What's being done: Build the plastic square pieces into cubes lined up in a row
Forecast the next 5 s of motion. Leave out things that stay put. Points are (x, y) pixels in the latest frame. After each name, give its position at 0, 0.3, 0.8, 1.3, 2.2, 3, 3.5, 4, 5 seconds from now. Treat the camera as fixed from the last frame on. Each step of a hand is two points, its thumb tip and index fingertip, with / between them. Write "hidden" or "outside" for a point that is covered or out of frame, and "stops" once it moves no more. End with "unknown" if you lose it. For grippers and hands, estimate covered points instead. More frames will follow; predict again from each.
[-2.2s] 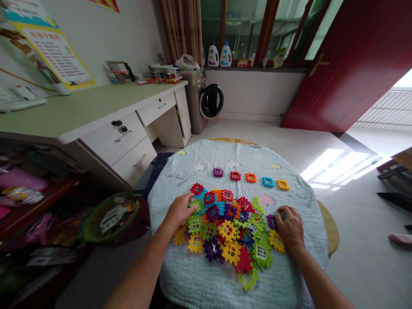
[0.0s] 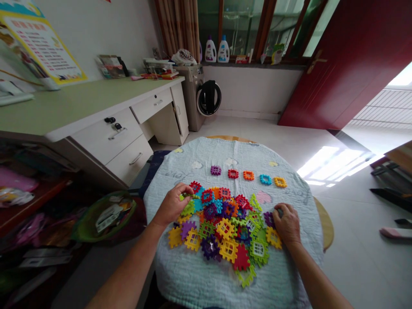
lime green solid square piece: (178, 199) (178, 199) (178, 199) (178, 199) (180, 195) (179, 195) (191, 174) (199, 169) (201, 166)
lime green solid square piece: (183, 197) (176, 204) (172, 210) (176, 201) stops
left hand: (190, 197)/(192, 197) (178, 200)/(181, 200) (170, 199)/(173, 199) (173, 218)/(170, 204) (180, 199)/(182, 194) (172, 200)/(185, 194) (187, 181)/(193, 171) (194, 175)/(199, 166) (196, 173)/(201, 166)

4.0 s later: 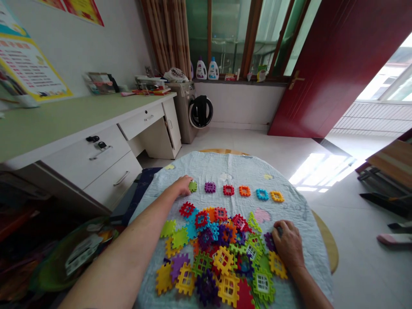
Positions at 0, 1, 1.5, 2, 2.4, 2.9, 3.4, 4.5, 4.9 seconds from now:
left hand: (187, 194)/(193, 183) (190, 192)/(194, 183) (206, 231)/(206, 206) (219, 288)/(226, 250) (212, 277)/(229, 248) outside/(254, 283) (224, 265)/(231, 256) (209, 260)/(216, 246) (213, 267)/(217, 254)
right hand: (275, 229)/(275, 228) (274, 229)/(274, 228) (275, 229)/(274, 228) (275, 229)/(275, 228) (276, 229)/(275, 228) (276, 229)/(275, 228) (276, 228)/(275, 228) (252, 258)/(249, 244) (219, 236)/(213, 223)

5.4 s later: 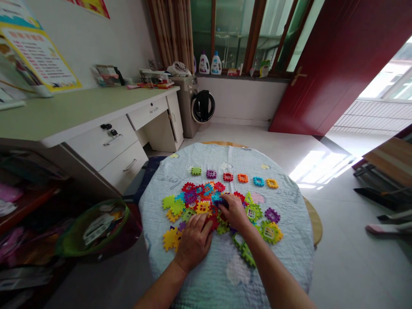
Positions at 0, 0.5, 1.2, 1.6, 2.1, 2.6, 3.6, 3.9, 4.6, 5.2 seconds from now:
blue square frame piece: hidden hidden hidden hidden (218, 196) (251, 189) (258, 179) stops
left hand: (210, 232)/(213, 223) (216, 220)/(215, 209) (191, 230)/(189, 211) (190, 217)/(188, 203) (180, 202)/(177, 195) (183, 198)/(179, 194) (182, 193)/(179, 193) (182, 193)/(178, 193) (181, 193)/(180, 193) (185, 198)/(183, 193)
right hand: (220, 205)/(218, 199) (237, 201)/(234, 194) (230, 209)/(220, 196) (232, 204)/(223, 190) (226, 208)/(218, 196) (250, 197)/(247, 184) (260, 186)/(256, 176) (259, 187)/(256, 176) (269, 205)/(268, 199) (269, 206)/(268, 204)

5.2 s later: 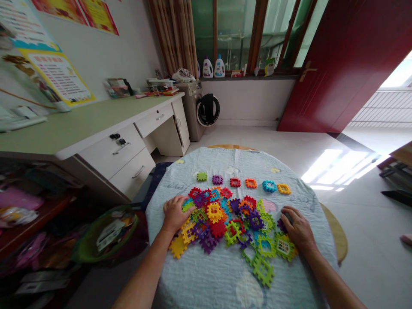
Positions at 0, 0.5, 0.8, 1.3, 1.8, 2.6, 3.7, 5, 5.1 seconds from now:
purple window square piece: (201, 199) (201, 199) (208, 200) (195, 203) (187, 197) (184, 203) (179, 202) stops
left hand: (191, 206)/(188, 200) (200, 195)/(203, 191) (209, 203)/(211, 191) (194, 203)/(197, 196) (184, 199)/(190, 193) (187, 211)/(190, 194) (197, 243)/(202, 233) (192, 217)/(194, 212) (191, 217)/(193, 216)

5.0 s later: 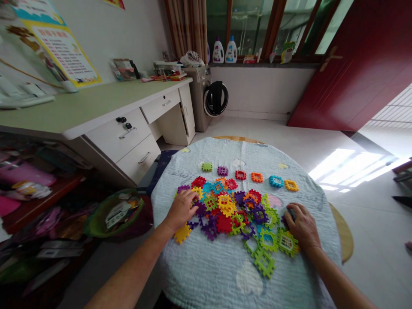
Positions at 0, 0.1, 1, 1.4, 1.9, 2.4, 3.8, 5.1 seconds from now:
purple solid square piece: hidden hidden (203, 210) (184, 187) (185, 188) (206, 170) (224, 169) (224, 170)
left hand: (195, 206)/(198, 201) (194, 205)/(197, 205) (197, 217)/(207, 204) (181, 193)/(186, 184) (181, 196)/(186, 189) (205, 177)/(208, 166) (221, 177)/(226, 166) (264, 228)/(261, 209)

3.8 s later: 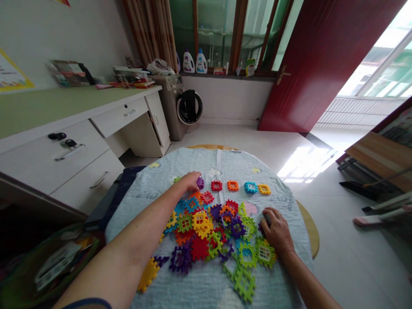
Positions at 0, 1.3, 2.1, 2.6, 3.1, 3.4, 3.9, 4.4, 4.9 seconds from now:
dark purple window square piece: (236, 227) (239, 226) (229, 220) (225, 214) (214, 209) (203, 203) (179, 198) (179, 195) (173, 186)
left hand: (197, 191)/(201, 178) (242, 242)/(238, 222) (228, 232)/(231, 217) (226, 225)/(229, 209) (216, 217)/(216, 202) (203, 211)/(205, 197) (181, 206)/(181, 193) (182, 202)/(179, 189) (175, 192)/(171, 181)

